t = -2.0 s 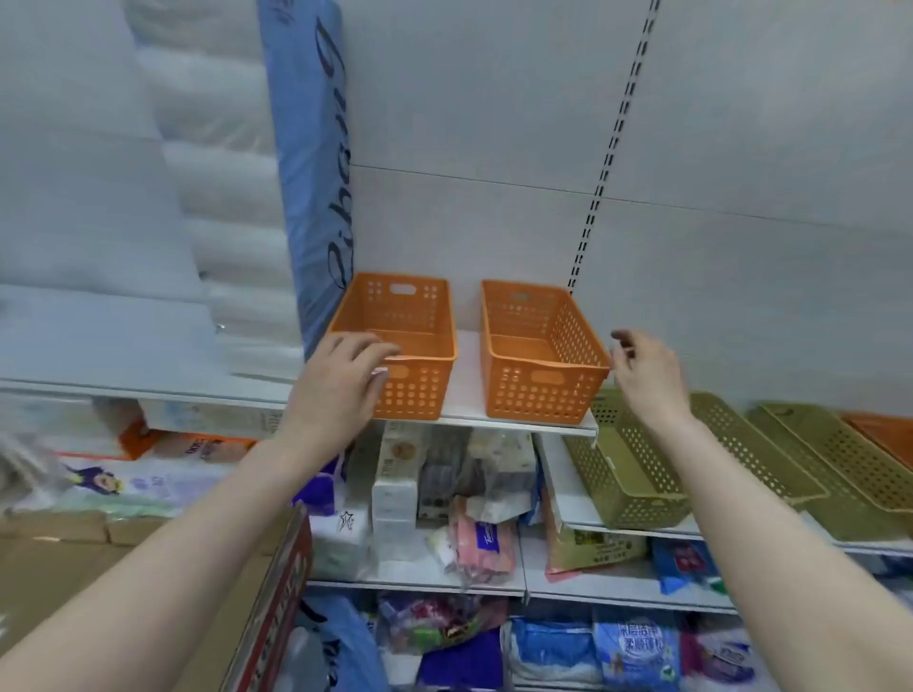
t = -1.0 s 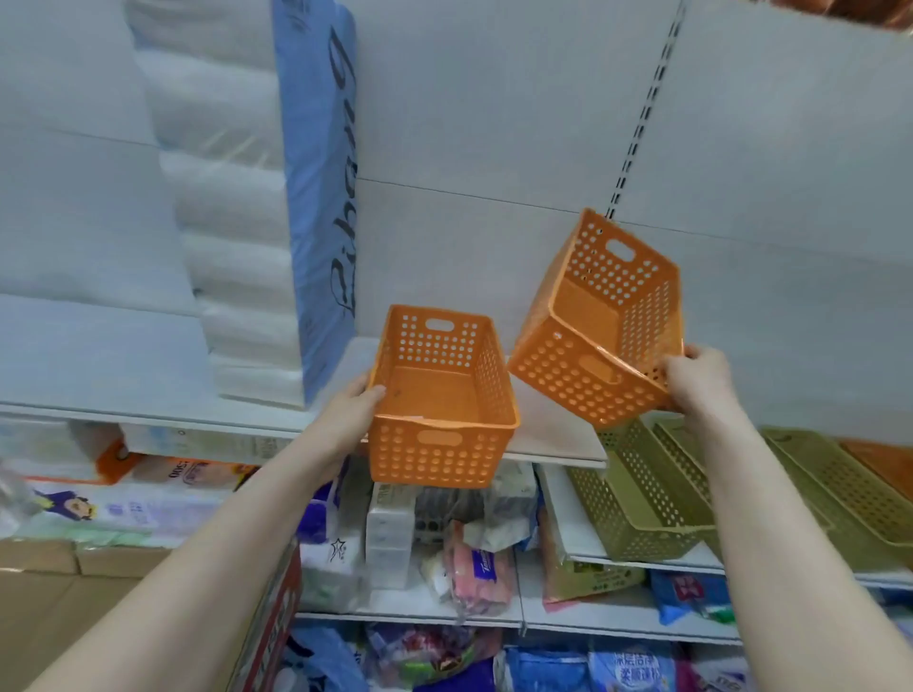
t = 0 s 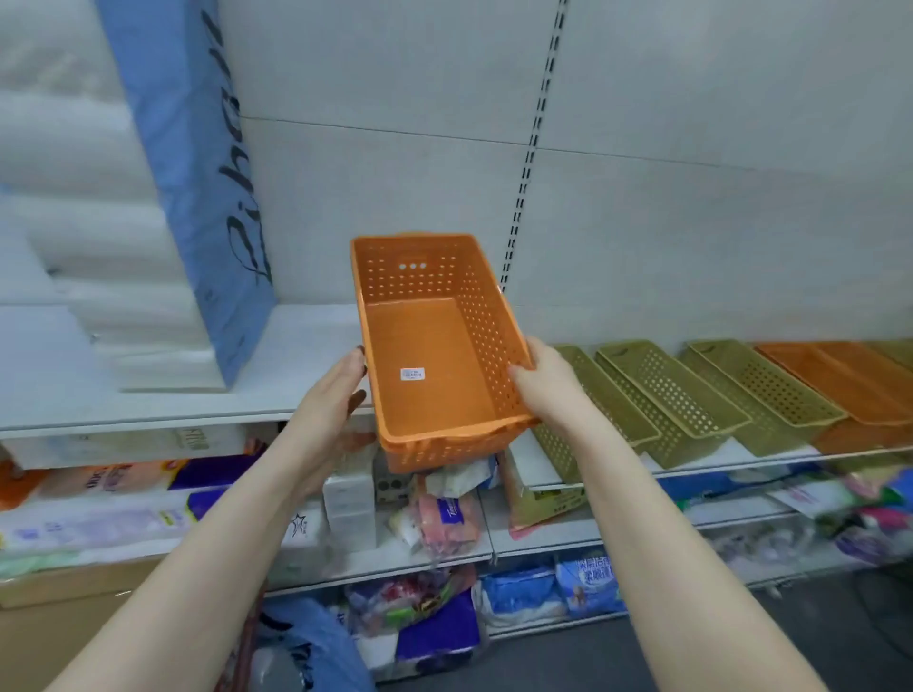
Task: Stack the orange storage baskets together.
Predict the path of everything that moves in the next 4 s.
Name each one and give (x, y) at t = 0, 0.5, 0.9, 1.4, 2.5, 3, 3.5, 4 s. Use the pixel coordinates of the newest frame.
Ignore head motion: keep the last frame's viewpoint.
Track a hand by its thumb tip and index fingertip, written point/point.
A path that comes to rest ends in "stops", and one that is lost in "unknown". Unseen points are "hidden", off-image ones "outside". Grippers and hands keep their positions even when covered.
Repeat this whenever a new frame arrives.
orange perforated storage basket: (445, 451) hidden hidden hidden (898, 320) outside outside outside
orange perforated storage basket: (438, 347) (715, 470) outside outside outside outside outside outside
orange perforated storage basket: (827, 388) (827, 388) (827, 388) (827, 388) (827, 388) (751, 366) (817, 326) outside
left hand: (369, 345)/(389, 336) (618, 471)/(603, 406) (813, 447)/(800, 407) (848, 424)/(838, 403) (821, 367)/(798, 353) (876, 327)/(830, 319) (885, 305)/(864, 288) (875, 348)/(855, 343)
right hand: (518, 368)/(501, 350) (721, 497)/(714, 465) outside outside outside outside outside/(895, 365) outside

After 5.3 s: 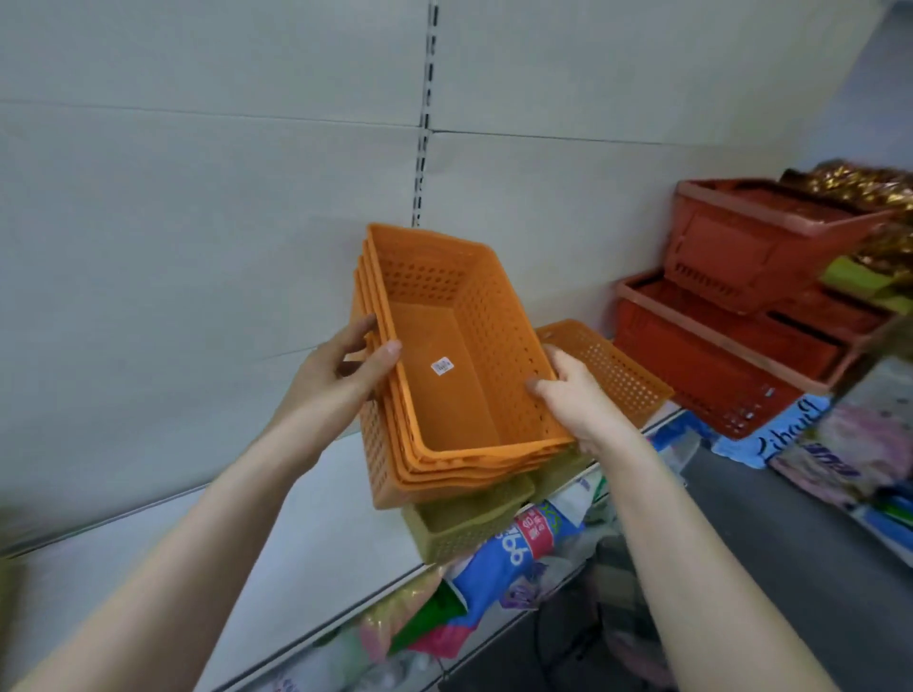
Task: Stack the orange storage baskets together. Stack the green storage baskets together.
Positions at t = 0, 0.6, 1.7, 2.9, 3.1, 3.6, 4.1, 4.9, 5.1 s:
orange perforated storage basket: (459, 350) (637, 300) (611, 345) stops
green perforated storage basket: (464, 521) (464, 521) (464, 521) (320, 515) (338, 578) (372, 585) (372, 545) stops
green perforated storage basket: (559, 471) (559, 471) (559, 471) (432, 403) (343, 423) (318, 489) (326, 499) stops
left hand: (398, 334)/(379, 304) (617, 322)/(588, 299) (589, 376)/(572, 362) (281, 551)/(282, 556) (286, 559)/(294, 548) (292, 586)/(295, 547) (172, 671)/(180, 626) unknown
right hand: (529, 383)/(514, 353) (708, 307)/(694, 282) (659, 341)/(650, 334) (483, 371)/(468, 361) (405, 381)/(393, 380) (369, 429)/(363, 411) (305, 459)/(287, 422) outside outside

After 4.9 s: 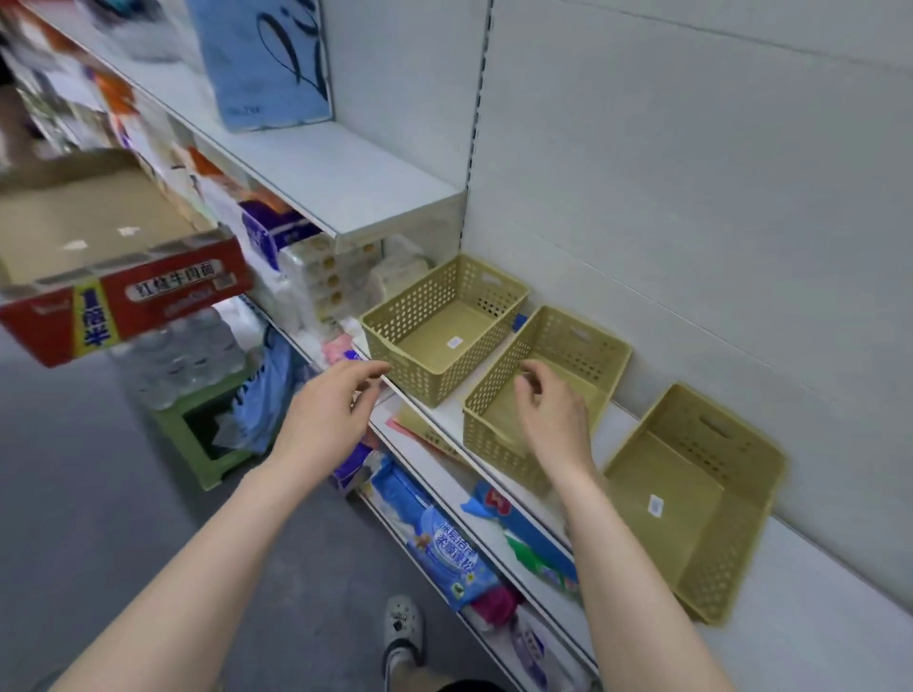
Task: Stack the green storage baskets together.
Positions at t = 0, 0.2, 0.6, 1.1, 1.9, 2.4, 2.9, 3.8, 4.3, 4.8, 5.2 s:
green perforated storage basket: (444, 325) (444, 325) (445, 328) (489, 316) (725, 443) (711, 457) (674, 483) outside outside outside outside
green perforated storage basket: (549, 392) (549, 392) (536, 387) (739, 402) (639, 553) (639, 553) (625, 553) hidden hidden hidden hidden
green perforated storage basket: (692, 492) (692, 492) (692, 492) (692, 492) (692, 492) (692, 492) (603, 576) hidden hidden hidden hidden
left hand: (377, 388)/(392, 366) (388, 334)/(401, 309) (393, 307)/(390, 281) (427, 291)/(422, 302) (652, 382)/(658, 381) (641, 414)/(642, 422) (633, 440)/(629, 418) outside outside outside outside
right hand: (519, 377)/(521, 360) (558, 373)/(578, 353) (601, 416)/(605, 408) (865, 485)/(892, 473) (886, 542)/(819, 532) (816, 489)/(803, 470) (740, 539)/(746, 527) outside outside outside unknown

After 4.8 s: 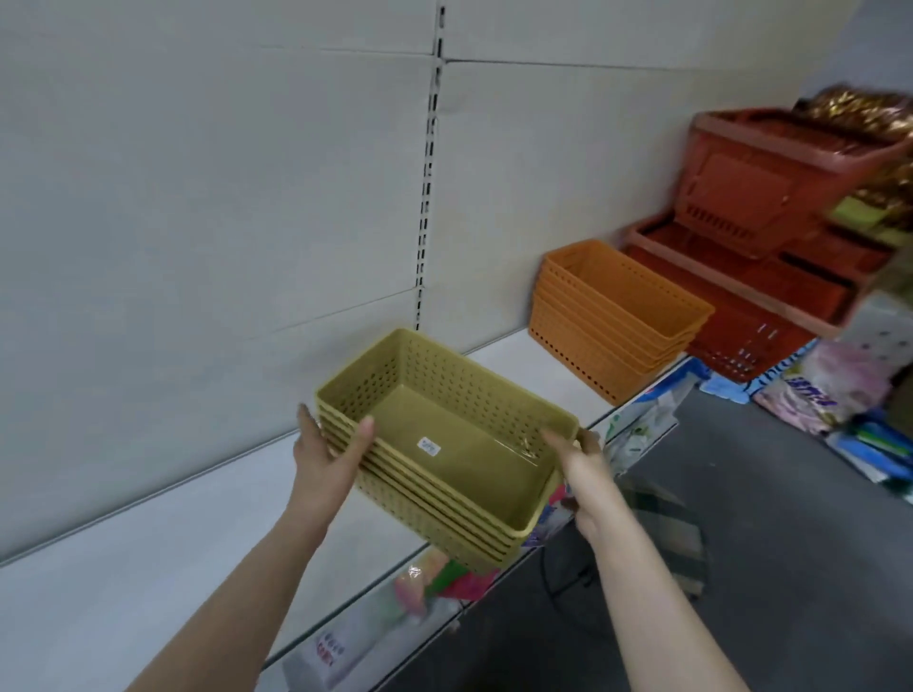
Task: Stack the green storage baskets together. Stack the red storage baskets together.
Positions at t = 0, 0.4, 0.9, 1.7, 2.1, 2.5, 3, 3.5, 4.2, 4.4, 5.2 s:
orange perforated storage basket: (625, 290) (625, 290) (625, 290) (625, 290) (619, 324) (598, 321) stops
orange perforated storage basket: (592, 360) (592, 360) (592, 360) (592, 360) (580, 378) (566, 371) (558, 373) stops
green perforated storage basket: (445, 432) (527, 351) (696, 167) (640, 258) (602, 258) (557, 250) (539, 250) stops
green perforated storage basket: (421, 525) (490, 449) (668, 255) hidden hidden hidden hidden hidden hidden hidden hidden
red shopping basket with black handles: (778, 178) (778, 178) (778, 178) (778, 178) (778, 178) (778, 178) (778, 178) (778, 178) (872, 176) (852, 192) (797, 256)
red shopping basket with black handles: (735, 302) (735, 302) (735, 302) (735, 302) (735, 302) (735, 302) (735, 302) (735, 302) (788, 304) (818, 316) (850, 319)
left hand: (375, 416)/(327, 399) (438, 314)/(427, 301) (635, 123)/(597, 127) (588, 228)/(566, 230) (564, 289)/(545, 276) (563, 309)/(544, 295) (626, 277)/(612, 239) (760, 270)/(727, 256) (750, 292)/(726, 284) (761, 276)/(751, 281) (765, 273)/(779, 272)
right hand: (540, 426)/(558, 423) (638, 392)/(622, 391) (824, 195)/(810, 193) (731, 271)/(723, 288) (709, 262)/(684, 266) (653, 233)/(636, 246) (749, 191)/(731, 188) (900, 129)/(878, 165) (903, 175)/(911, 172) (895, 173)/(882, 173) (793, 230)/(776, 231)

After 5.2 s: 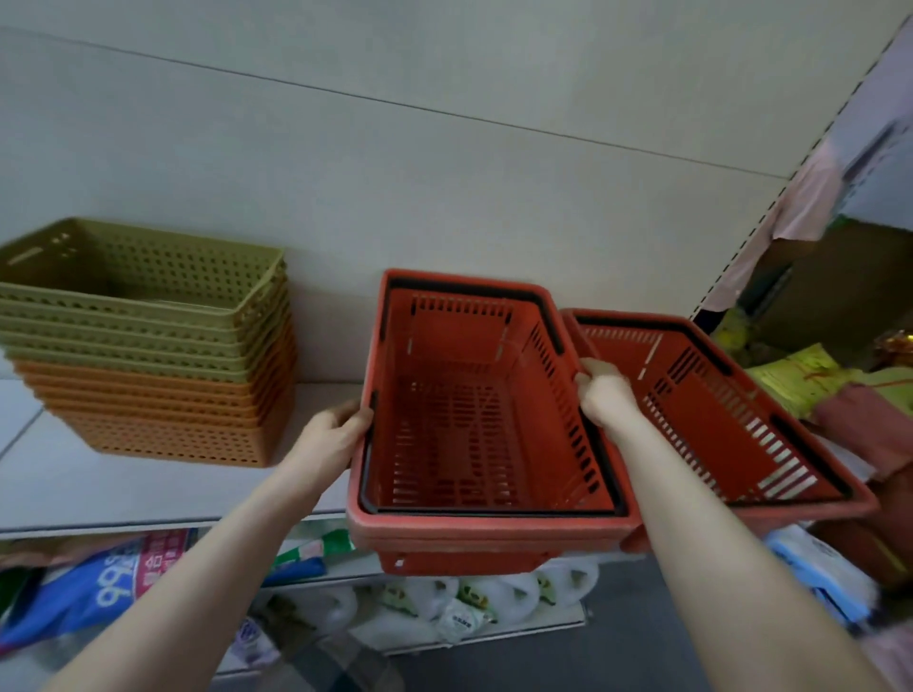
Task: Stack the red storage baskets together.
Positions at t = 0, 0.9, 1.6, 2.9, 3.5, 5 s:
red shopping basket with black handles: (485, 407) (466, 393) (466, 393) (483, 552) hidden hidden
red shopping basket with black handles: (478, 554) hidden (528, 539) (475, 577) hidden hidden
red shopping basket with black handles: (713, 421) (705, 419) (758, 371) (480, 415) (478, 441) outside
left hand: (372, 406)/(389, 413) (641, 393)/(605, 375) (643, 354)/(660, 313) (377, 385)/(372, 336) (380, 385)/(369, 371) unknown
right hand: (584, 377)/(579, 374) (734, 375)/(772, 401) (901, 351)/(882, 327) (573, 384)/(571, 375) (565, 398)/(557, 383) outside

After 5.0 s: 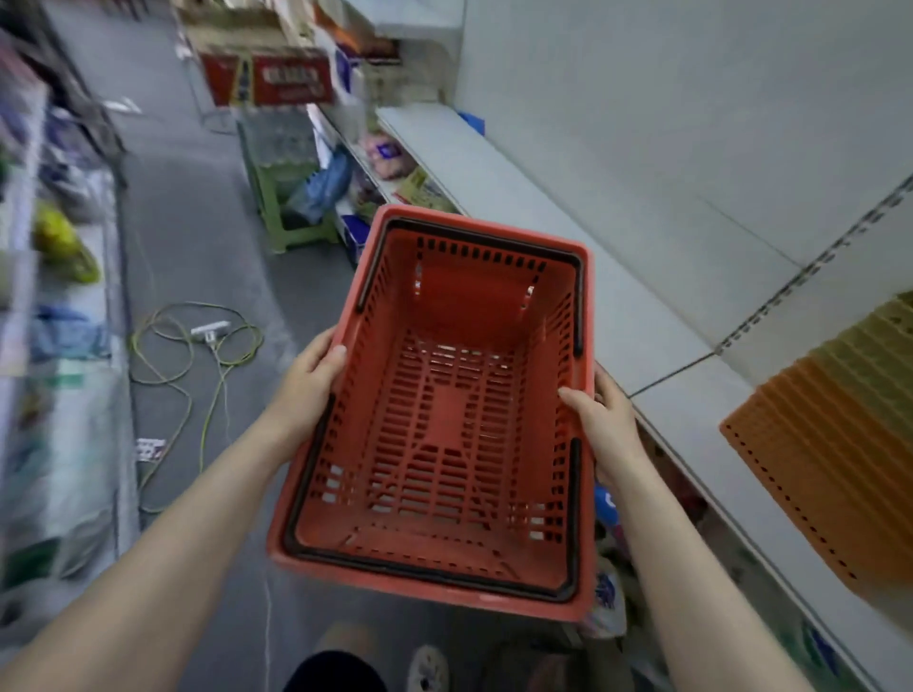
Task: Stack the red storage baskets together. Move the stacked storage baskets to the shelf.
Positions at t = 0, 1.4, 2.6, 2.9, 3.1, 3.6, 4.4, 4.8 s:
red shopping basket with black handles: hidden hidden hidden (361, 37) (382, 39) (413, 44) (529, 194) (529, 194)
red shopping basket with black handles: hidden hidden hidden (348, 50) (366, 53) (394, 55) (499, 219) (499, 219)
red shopping basket with black handles: (445, 407) (383, 66) (406, 31) (402, 20) (415, 21) (441, 24) (578, 165) (578, 165)
left hand: (344, 348)/(358, 327) (325, 18)/(335, 16) (381, 8)/(402, 21) (377, 23)/(390, 32) (382, 47)/(398, 31) (396, 41)/(422, 28) (399, 80)/(412, 80) (446, 167)/(462, 177)
right hand: (559, 392)/(564, 365) (446, 51)/(448, 50) (391, 15)/(409, 15) (363, 46)/(383, 27) (398, 66)/(413, 48) (446, 75)/(461, 59) (421, 107)/(441, 105) (441, 233)/(463, 244)

